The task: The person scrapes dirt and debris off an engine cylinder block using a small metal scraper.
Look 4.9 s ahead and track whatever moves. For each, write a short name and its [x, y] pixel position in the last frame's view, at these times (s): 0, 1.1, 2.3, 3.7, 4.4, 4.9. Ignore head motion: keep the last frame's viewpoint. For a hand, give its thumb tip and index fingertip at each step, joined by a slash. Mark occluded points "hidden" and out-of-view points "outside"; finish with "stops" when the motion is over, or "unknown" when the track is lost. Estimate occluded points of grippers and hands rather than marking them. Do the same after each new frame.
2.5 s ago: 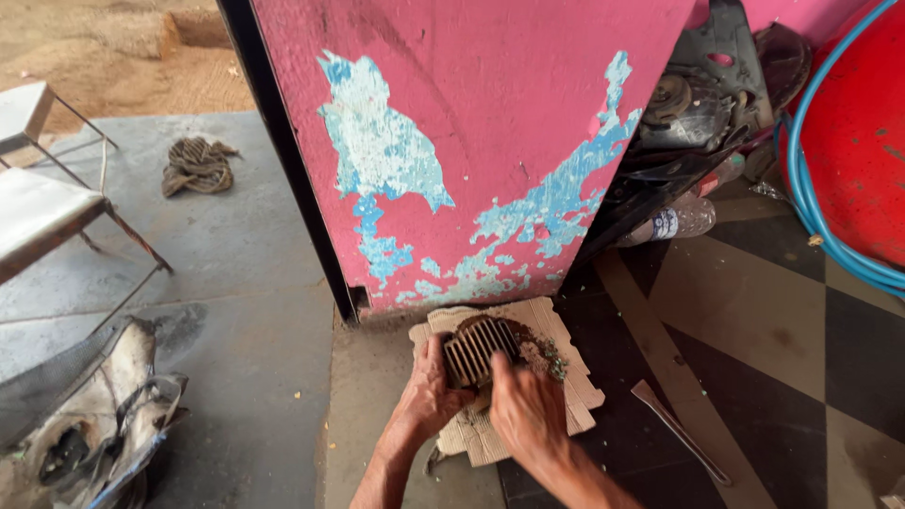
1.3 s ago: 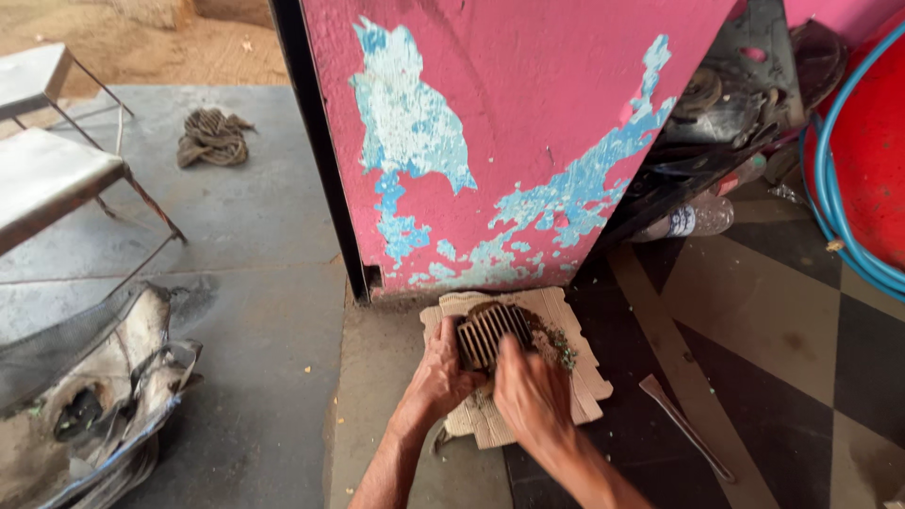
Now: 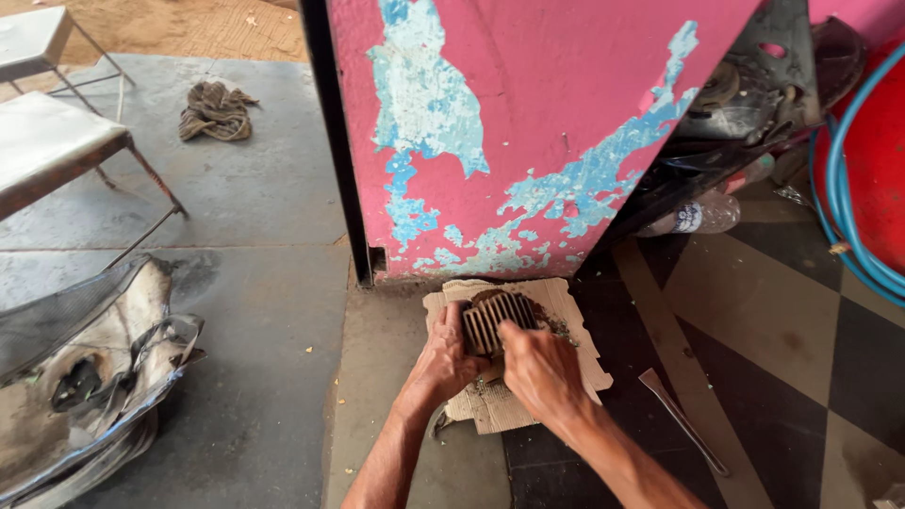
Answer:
left hand: [491, 367]/[469, 307] [480, 359]/[466, 299] [481, 358]/[472, 296] [486, 360]/[459, 291] stops
right hand: [518, 343]/[513, 352] [523, 362]/[514, 359] [518, 355]/[511, 354] [514, 339]/[508, 340] [505, 321]/[496, 313] [509, 355]/[496, 337]

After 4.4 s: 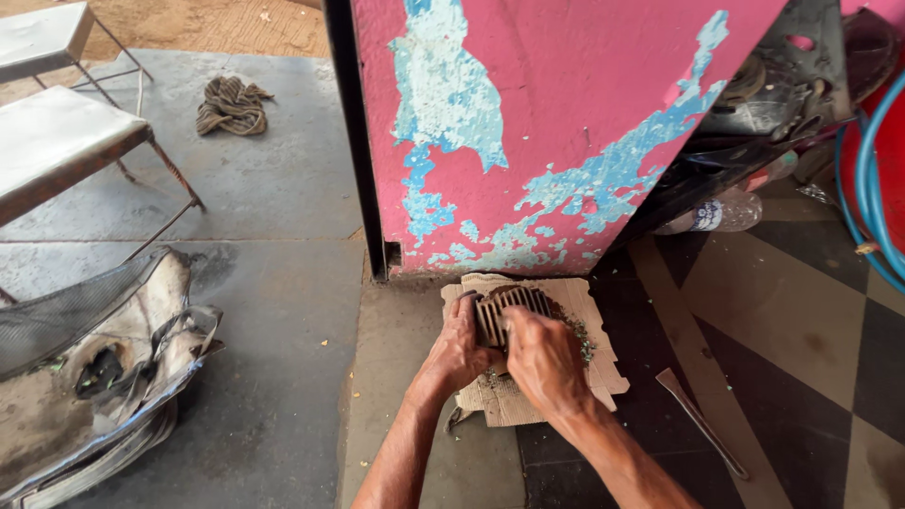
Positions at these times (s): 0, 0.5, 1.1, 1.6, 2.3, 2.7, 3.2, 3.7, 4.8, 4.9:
left hand: [495, 356]/[473, 287] [498, 358]/[474, 291] [495, 355]/[479, 297] [497, 358]/[479, 303] [496, 358]/[480, 303] [495, 359]/[477, 296] [496, 358]/[479, 298] [489, 356]/[476, 301] stops
right hand: [519, 321]/[509, 314] [521, 355]/[508, 338] [523, 337]/[510, 324] [518, 336]/[507, 326] [521, 369]/[510, 351] [521, 363]/[511, 349] [532, 365]/[523, 351] [518, 372]/[509, 352] [506, 351]/[498, 339] [507, 346]/[499, 333]

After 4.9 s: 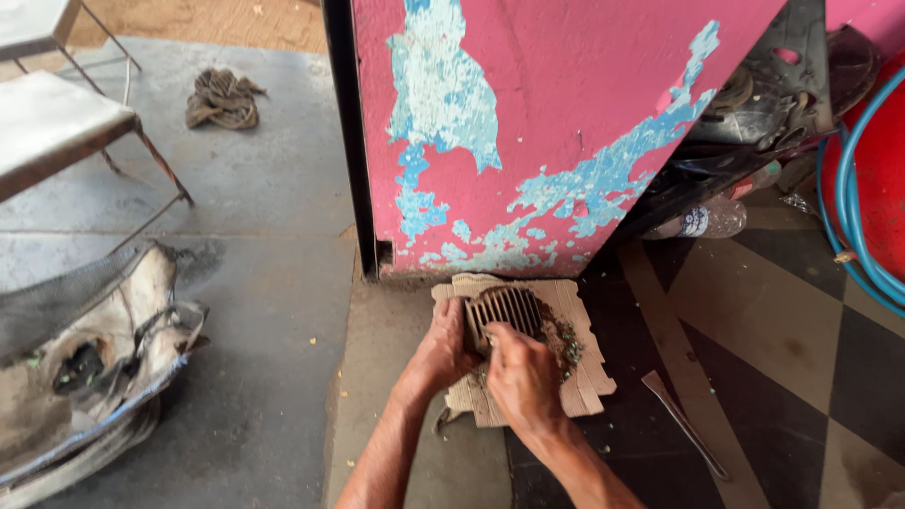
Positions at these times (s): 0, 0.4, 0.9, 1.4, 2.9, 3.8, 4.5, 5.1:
right hand: [500, 342]/[493, 330] [498, 345]/[489, 333] [508, 335]/[500, 330] [518, 345]/[502, 332] [506, 349]/[493, 338] [505, 348]/[492, 332] [511, 319]/[496, 315] [497, 347]/[489, 352]

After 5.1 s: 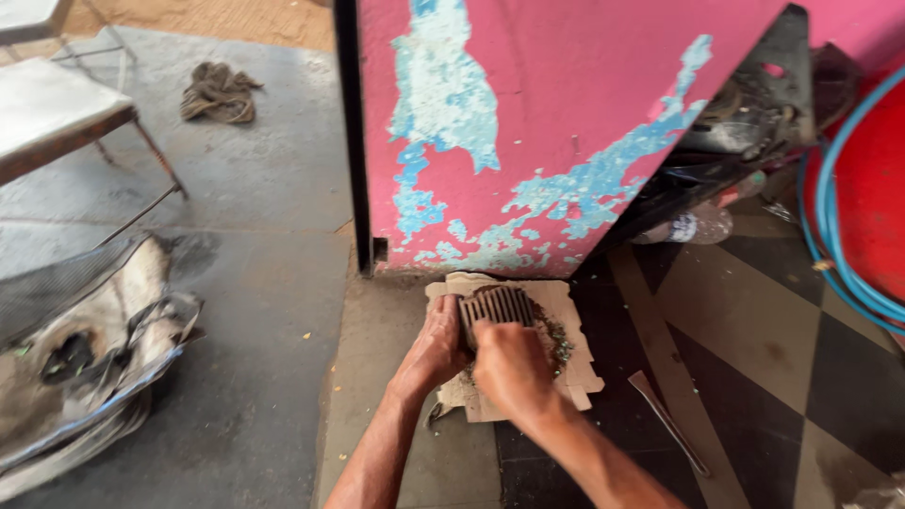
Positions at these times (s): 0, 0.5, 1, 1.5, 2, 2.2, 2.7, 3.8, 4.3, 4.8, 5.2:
left hand: [467, 347]/[458, 306] [459, 338]/[455, 307] [463, 335]/[455, 303] [468, 346]/[455, 286] [471, 364]/[459, 285] [461, 351]/[458, 284] [455, 341]/[451, 289] [451, 337]/[446, 291] [451, 340]/[443, 292] stops

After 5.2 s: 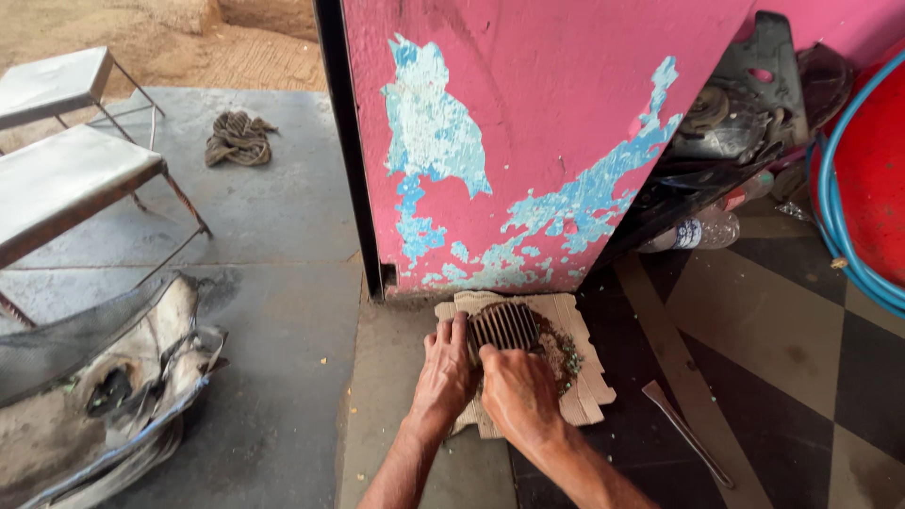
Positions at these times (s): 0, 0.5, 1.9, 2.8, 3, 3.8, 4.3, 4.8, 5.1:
left hand: [472, 360]/[459, 313] [471, 360]/[459, 308] [482, 372]/[460, 309] [485, 371]/[462, 310] [486, 373]/[460, 310] [482, 372]/[457, 311] [481, 372]/[459, 309] [479, 363]/[455, 309] [480, 374]/[460, 312]
right hand: [498, 367]/[493, 368] [498, 357]/[491, 354] [508, 353]/[501, 357] [507, 356]/[500, 364] [502, 351]/[498, 349] [489, 352]/[487, 351] [502, 341]/[491, 339] [493, 354]/[484, 349] [508, 345]/[504, 341]

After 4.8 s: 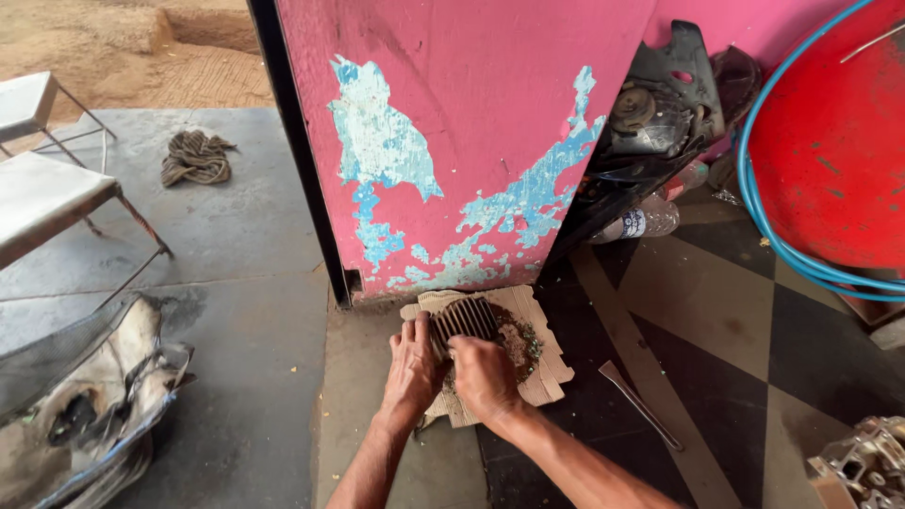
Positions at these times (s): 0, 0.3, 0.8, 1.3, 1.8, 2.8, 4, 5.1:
left hand: [448, 362]/[422, 313] [449, 372]/[427, 315] [450, 371]/[425, 311] [435, 363]/[430, 321] [452, 372]/[429, 317] [458, 365]/[432, 315] [445, 360]/[439, 326] [456, 371]/[431, 317]
right hand: [459, 351]/[450, 347] [472, 341]/[468, 338] [466, 339]/[464, 345] [444, 353]/[444, 350] [460, 330]/[456, 332] [463, 343]/[461, 347] [453, 346]/[451, 343] [466, 340]/[467, 342]

